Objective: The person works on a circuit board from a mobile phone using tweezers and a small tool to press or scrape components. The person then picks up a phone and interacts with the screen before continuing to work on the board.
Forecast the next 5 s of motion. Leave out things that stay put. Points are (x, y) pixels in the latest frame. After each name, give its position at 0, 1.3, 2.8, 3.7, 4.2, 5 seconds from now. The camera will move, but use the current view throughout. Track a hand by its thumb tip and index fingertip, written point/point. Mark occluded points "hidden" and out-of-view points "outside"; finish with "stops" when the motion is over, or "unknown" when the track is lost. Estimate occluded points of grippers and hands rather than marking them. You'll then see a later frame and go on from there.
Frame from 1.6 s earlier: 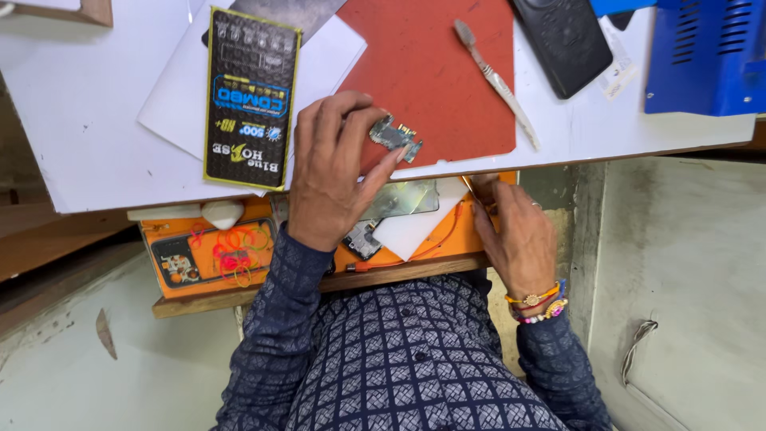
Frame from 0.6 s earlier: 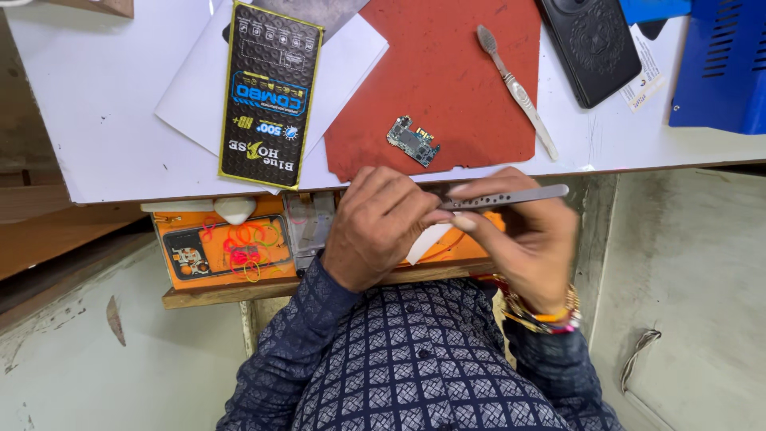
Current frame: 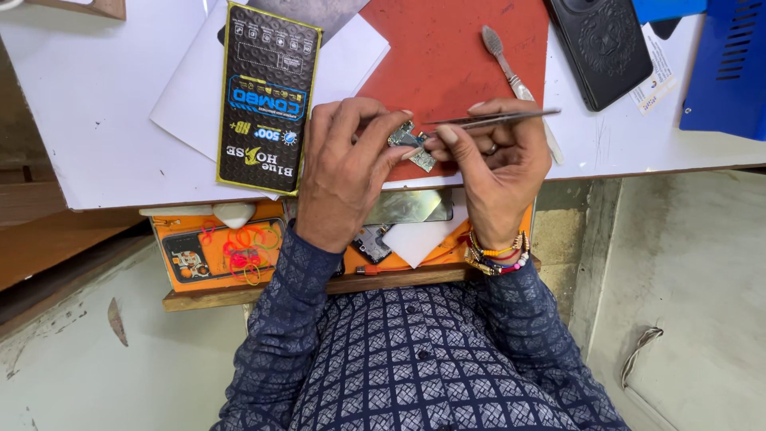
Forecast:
metal tweezers: (493, 117) (478, 141) (479, 137) (480, 135) (505, 104) (462, 50)
right hand: (455, 127)/(479, 107) (441, 131)/(453, 123) (443, 127)/(455, 121) (442, 126)/(454, 117) (465, 103)/(466, 105) unknown

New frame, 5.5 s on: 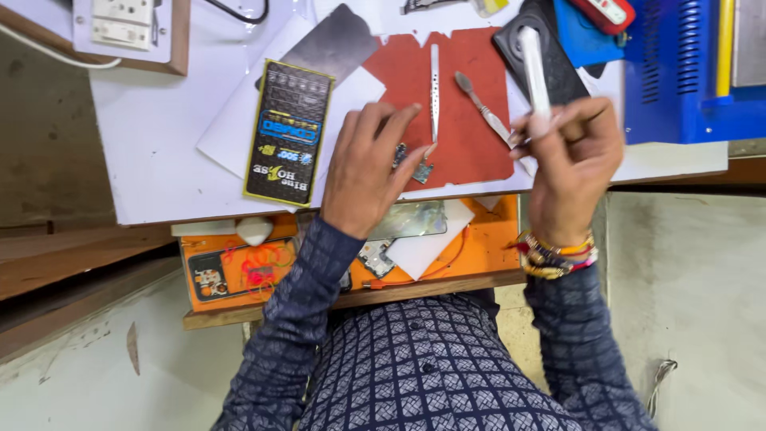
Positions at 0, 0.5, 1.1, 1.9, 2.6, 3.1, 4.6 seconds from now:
metal tweezers: (434, 93) (457, 95) (398, 61) stops
white utility knife: (536, 81) (520, 168) (498, 174) (480, 174) (454, 133) hidden (471, 155)
left hand: (423, 153)/(413, 108) (440, 129)/(446, 67) (417, 161)/(411, 112) (408, 174)/(397, 146) stops
right hand: (541, 113)/(558, 125) (525, 181)/(511, 153) (500, 192)/(495, 158) (492, 181)/(482, 174) (480, 157)/(445, 116) (439, 152)/(426, 137) (421, 155)/(419, 140)

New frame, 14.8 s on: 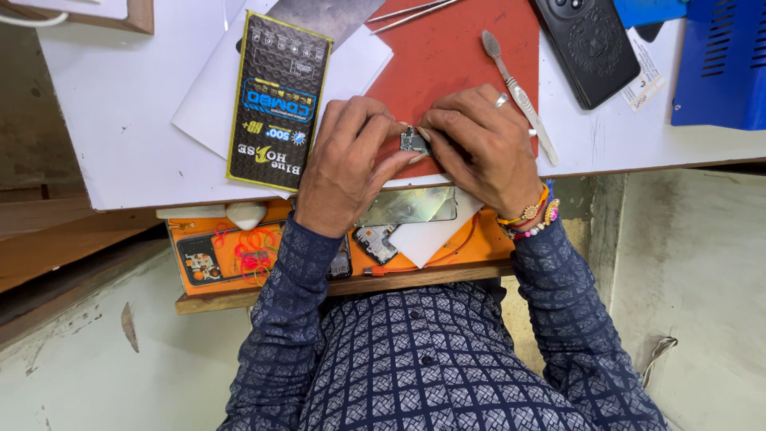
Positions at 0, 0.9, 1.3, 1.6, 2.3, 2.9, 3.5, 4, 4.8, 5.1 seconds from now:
white utility knife: (483, 129) (483, 130) (484, 130) (484, 129) (484, 128) (484, 130) (484, 128) (482, 133) (536, 153) (526, 174)
left hand: (411, 159)/(394, 129) (410, 159)/(394, 129) (410, 158)/(395, 128) (411, 158)/(395, 128) (411, 158)/(394, 127) (412, 157)/(395, 128) (412, 159)/(396, 129) (413, 159)/(395, 128) (418, 163)/(405, 133) (421, 142)/(406, 133)
right hand: (426, 130)/(428, 118) (425, 131)/(427, 118) (425, 130)/(429, 118) (426, 130)/(428, 117) (426, 128)/(427, 116) (426, 125)/(427, 115) (426, 128)/(428, 115) (425, 124)/(427, 114) (523, 134)/(525, 131) (510, 148)/(518, 142)

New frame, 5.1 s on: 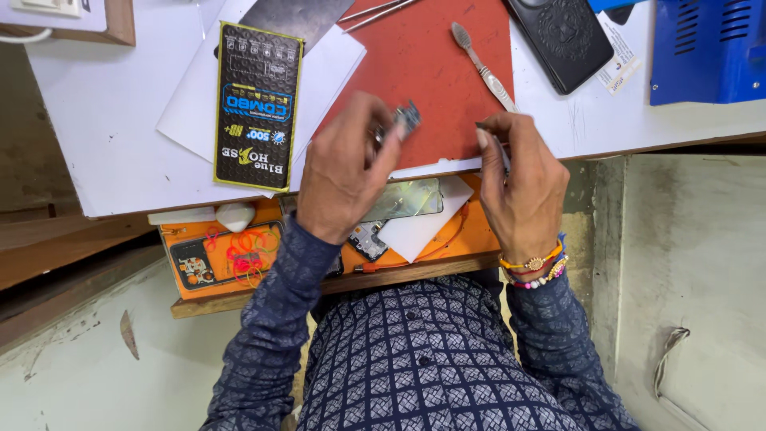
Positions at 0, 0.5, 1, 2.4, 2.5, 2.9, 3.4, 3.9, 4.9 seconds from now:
small green circuit board: (399, 125) (409, 110) (392, 111) (387, 107) stops
white utility knife: (503, 156) (490, 145) (477, 134) (466, 131) (466, 131) (464, 131) (464, 128) (465, 132) hidden
left hand: (396, 130)/(381, 122) (392, 134)/(408, 103) (386, 133)/(389, 94) (386, 123)/(392, 87) stops
right hand: (485, 130)/(493, 124) (475, 153)/(464, 126) (438, 131)/(429, 117) (427, 136)/(412, 117) stops

